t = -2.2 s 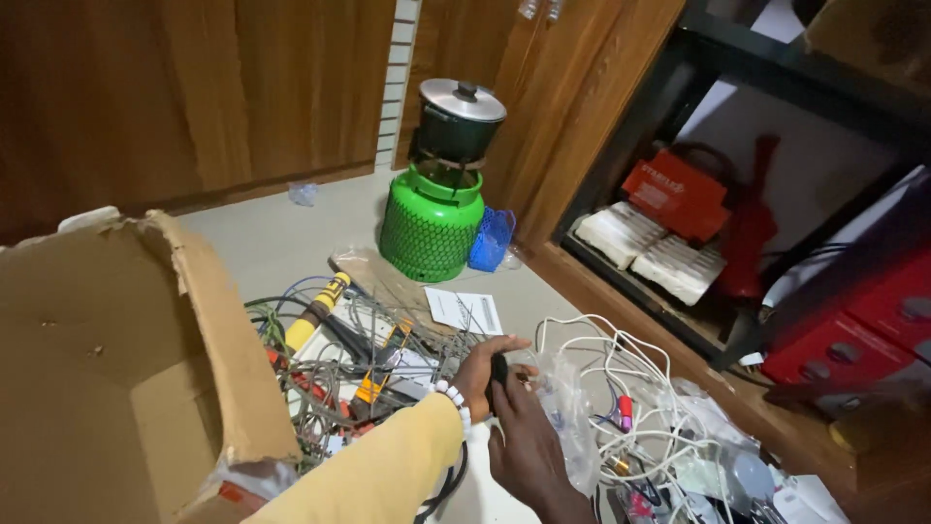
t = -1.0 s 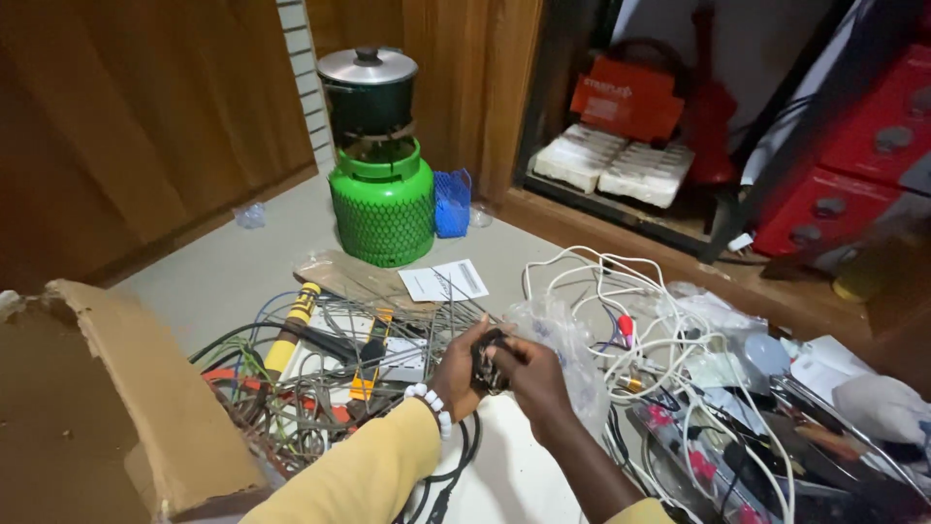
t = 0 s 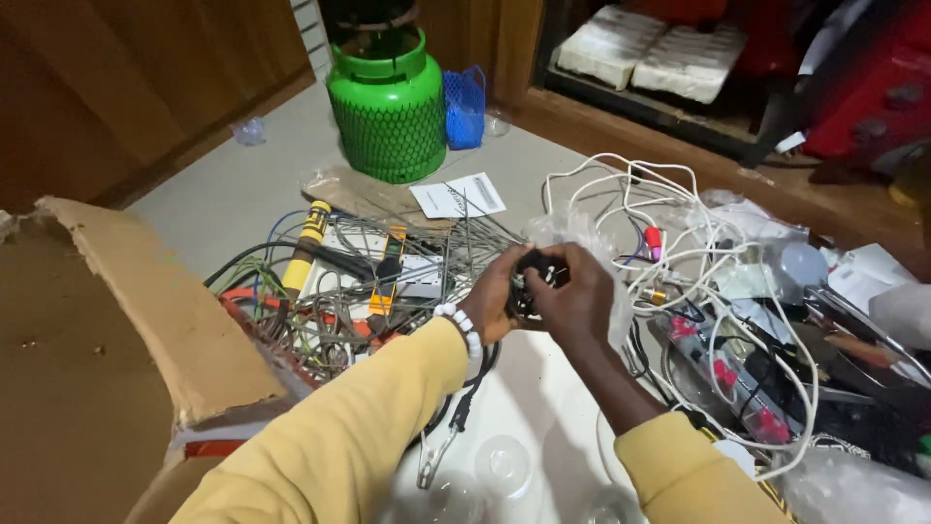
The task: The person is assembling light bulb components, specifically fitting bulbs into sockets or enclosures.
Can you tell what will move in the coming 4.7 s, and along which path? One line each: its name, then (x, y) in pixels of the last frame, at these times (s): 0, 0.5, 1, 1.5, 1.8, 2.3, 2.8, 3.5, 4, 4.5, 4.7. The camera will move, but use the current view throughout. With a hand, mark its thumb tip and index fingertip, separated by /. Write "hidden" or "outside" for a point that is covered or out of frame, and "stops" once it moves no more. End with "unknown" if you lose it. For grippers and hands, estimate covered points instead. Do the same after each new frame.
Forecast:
black cloth with white pattern: (535, 281) (528, 294) (535, 288) (508, 280) (500, 271) (507, 267) (510, 285) (524, 291) (506, 299) (531, 317) (559, 304)
clear dome bulb cover: (524, 291) (529, 291) (527, 293) (510, 278) (499, 269) (503, 279) (508, 289) hidden hidden (522, 316) (528, 311)
left hand: (523, 249)/(547, 264) (521, 252)/(539, 253) (524, 251)/(542, 263) (507, 248)/(532, 249) (491, 234)/(518, 244) (510, 243)/(526, 262) (510, 253)/(530, 266) (524, 262)/(539, 282) (503, 269)/(521, 280) (528, 278)/(541, 289) (526, 273)/(543, 289)
right hand: (531, 272)/(545, 257) (536, 280)/(542, 286) (531, 285)/(540, 262) (511, 306)/(512, 264) (492, 314)/(507, 248) (516, 348)/(498, 284) (536, 287)/(515, 271) (520, 372)/(512, 302) (466, 372)/(485, 308) (539, 321)/(531, 302) (561, 298)/(559, 290)

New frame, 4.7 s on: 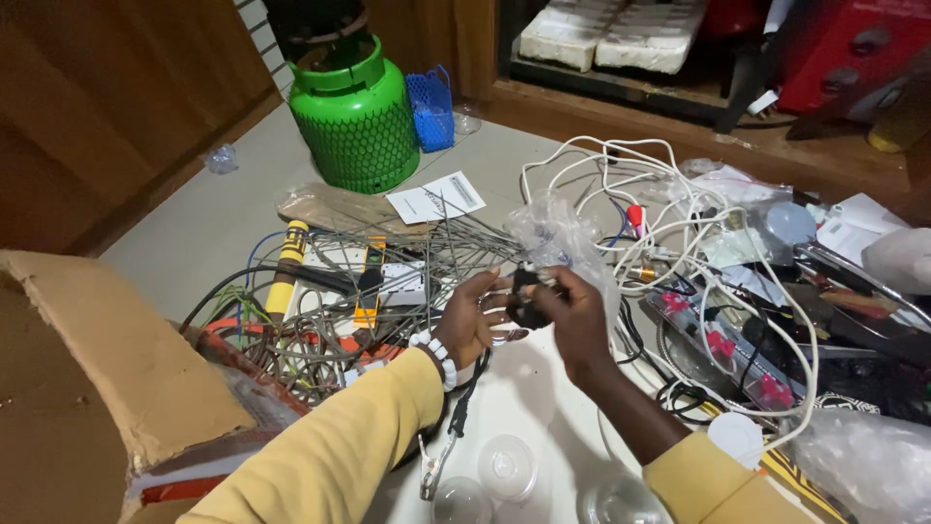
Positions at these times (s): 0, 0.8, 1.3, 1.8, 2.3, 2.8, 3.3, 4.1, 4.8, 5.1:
black cloth with white pattern: (531, 297) (523, 296) (529, 299) (520, 324) (528, 303) (560, 298) (519, 292) (518, 314) (548, 293) (544, 275)
clear dome bulb cover: (503, 309) (512, 299) (515, 295) (518, 291) (517, 297) (519, 301) (513, 292) (509, 309) (510, 292) (522, 300)
left hand: (494, 271)/(516, 284) (509, 262)/(534, 277) (519, 262)/(535, 275) (515, 262)/(537, 270) (514, 255)/(539, 264) (509, 252)/(539, 264) (516, 252)/(544, 268) (500, 268)/(523, 281) (517, 286)/(526, 270) (539, 313)/(558, 296)
right hand: (532, 292)/(530, 283) (514, 299)/(524, 276) (518, 291)/(533, 274) (530, 309)/(536, 312) (528, 295)/(531, 278) (561, 281)/(560, 284) (512, 301)/(525, 271) (503, 337)/(508, 300) (505, 314)/(509, 270) (538, 278)/(550, 243)

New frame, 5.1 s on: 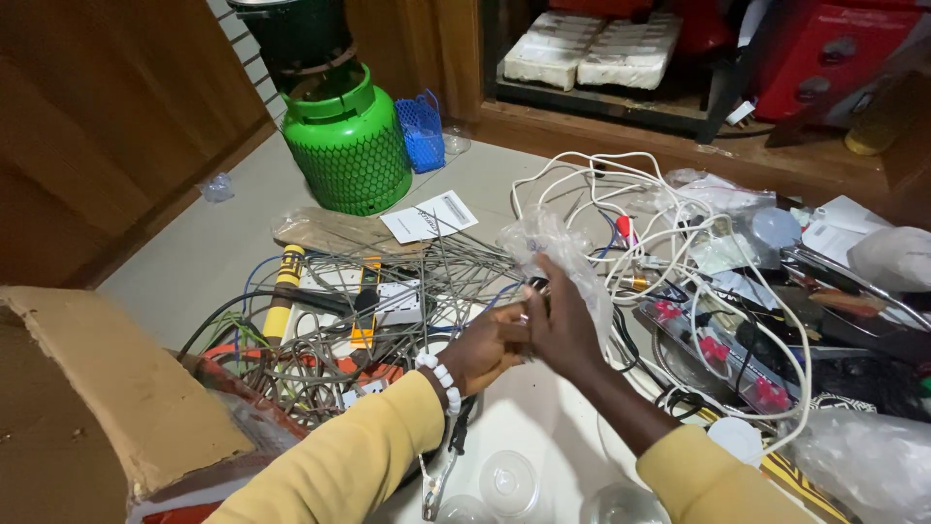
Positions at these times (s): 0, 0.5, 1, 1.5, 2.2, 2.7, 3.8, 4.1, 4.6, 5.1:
black cloth with white pattern: (537, 288) (544, 321) (537, 313) (530, 315) (525, 316) (526, 313) (538, 316) (527, 311) stops
clear dome bulb cover: (516, 313) (509, 327) (524, 336) (519, 331) (511, 326) (509, 323) (515, 319) (517, 329) stops
left hand: (533, 325)/(551, 308) (521, 327)/(535, 306) (535, 352)/(548, 336) (531, 349)/(547, 326) (520, 346)/(524, 315) (520, 340)/(516, 319) (524, 329)/(527, 303) (534, 328)/(544, 314) (541, 340)/(540, 325) (531, 323)/(527, 320)
right hand: (530, 291)/(541, 257) (528, 351)/(512, 311) (549, 306)/(536, 294) (538, 308)/(527, 289) (533, 310)/(525, 291) (535, 308)/(526, 290) (544, 302)/(531, 291) (538, 309)/(529, 290) (534, 316)/(526, 298) (538, 311)/(531, 292)

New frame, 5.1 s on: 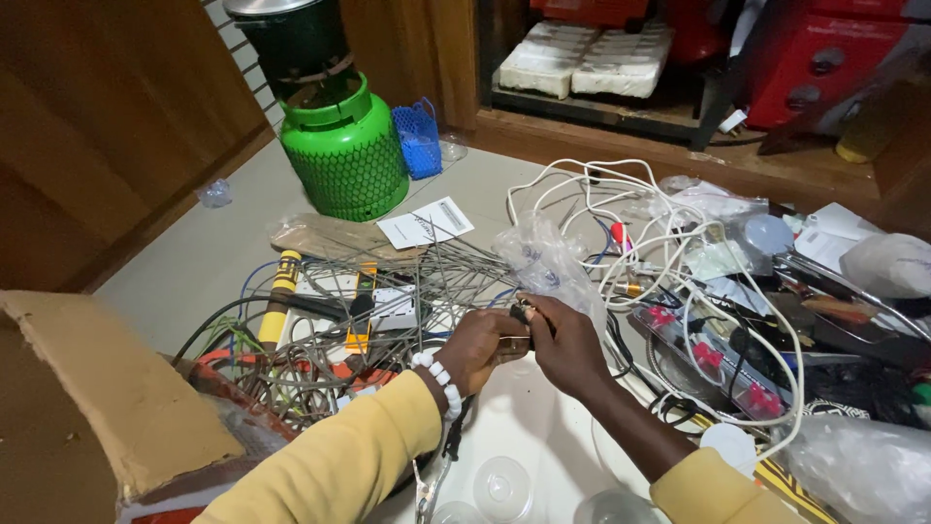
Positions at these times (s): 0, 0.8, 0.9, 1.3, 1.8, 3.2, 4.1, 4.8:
black cloth with white pattern: (521, 313) (533, 313) (538, 324) (531, 314) (542, 324) (540, 326) (495, 323) (507, 339)
clear dome bulb cover: (511, 333) (510, 319) (509, 317) (512, 321) (516, 317) (507, 295) (488, 310) (499, 327)
left hand: (524, 325)/(521, 323) (524, 330)/(525, 313) (520, 325)/(515, 304) (524, 315)/(529, 314) (525, 333)/(524, 302) (516, 301)/(488, 256) (479, 283)/(498, 282) (494, 284)/(499, 293)
right hand: (531, 313)/(523, 295) (540, 303)/(529, 297) (545, 301)/(530, 304) (540, 302)/(532, 294) (551, 301)/(539, 314) (547, 312)/(547, 291) (496, 352)/(499, 293) (512, 353)/(498, 327)

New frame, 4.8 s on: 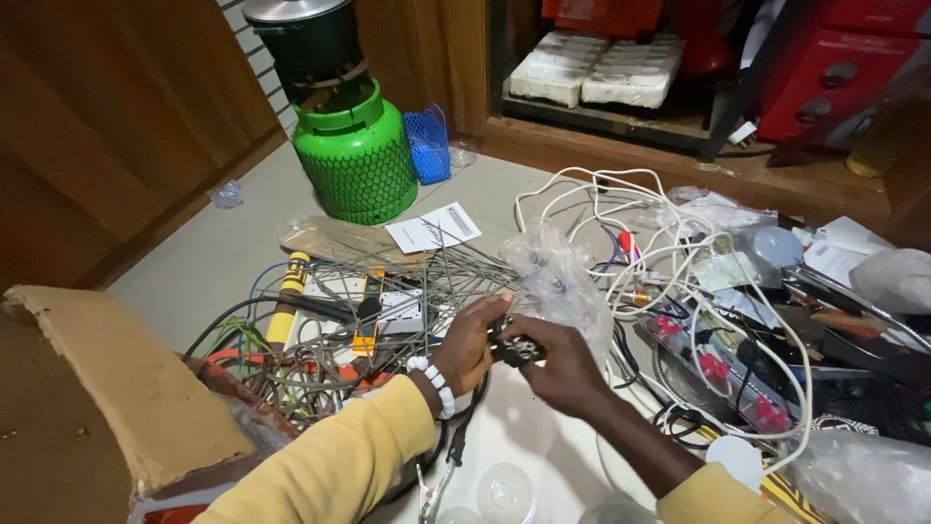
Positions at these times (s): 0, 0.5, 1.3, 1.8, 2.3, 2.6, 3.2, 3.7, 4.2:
black cloth with white pattern: (515, 346) (556, 305) (554, 311) (557, 305) (556, 302) (554, 307) stops
clear dome bulb cover: (508, 335) (522, 314) (532, 317) (536, 312) (533, 304) (534, 309) stops
left hand: (504, 291)/(508, 301) (530, 320)/(529, 291) (547, 357)/(530, 285) (555, 355)/(533, 277) (548, 338)/(505, 285) (553, 354)/(520, 271) (546, 354)/(511, 268) (539, 354)/(516, 268) (534, 353)/(518, 273)
right hand: (520, 361)/(506, 335) (542, 310)/(547, 285) (552, 305)/(556, 286) (555, 302)/(564, 276) (551, 311)/(553, 278) (550, 311)/(552, 281) stops

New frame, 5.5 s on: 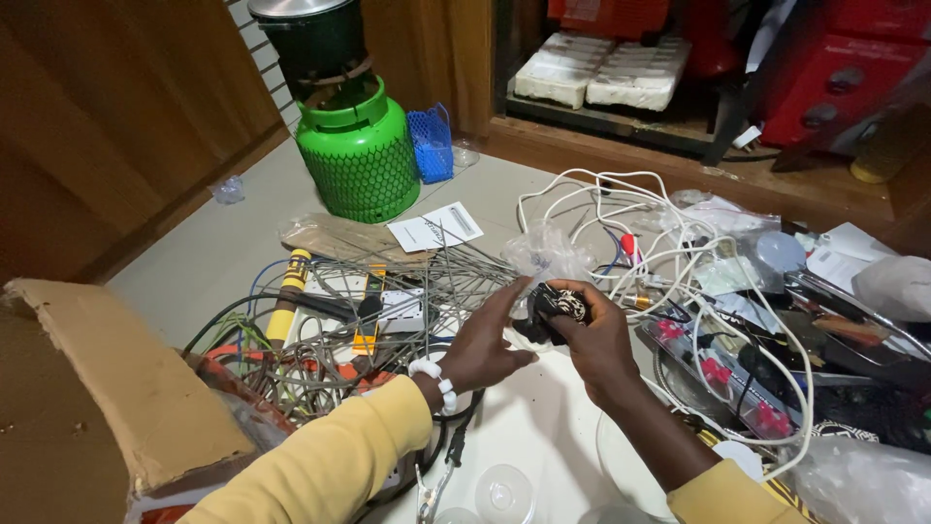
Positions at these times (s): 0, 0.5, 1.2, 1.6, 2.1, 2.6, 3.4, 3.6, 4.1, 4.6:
black cloth with white pattern: (554, 310) (549, 308) (516, 302) (524, 314) (534, 313) (509, 309) (512, 303) (514, 307) (540, 312) (559, 323)
clear dome bulb cover: (534, 314) (527, 308) (520, 317) (517, 323) (512, 311) (490, 295) (492, 311) (495, 312) (519, 310) (521, 312)
left hand: (537, 359)/(523, 275) (542, 346)/(511, 267) (523, 342)/(511, 294) (536, 364)/(518, 290) (537, 344)/(517, 270) (469, 258)/(484, 247) (461, 262)/(521, 279) (468, 265)/(522, 286) (507, 272)/(529, 298) (494, 297)/(510, 284)
right hand: (548, 321)/(548, 285) (548, 321)/(548, 285) (499, 357)/(485, 313) (531, 327)/(534, 285) (561, 295)/(534, 288) (516, 320)/(527, 278) (499, 333)/(500, 288) (490, 346)/(492, 294) (521, 334)/(533, 287) (556, 321)/(540, 288)

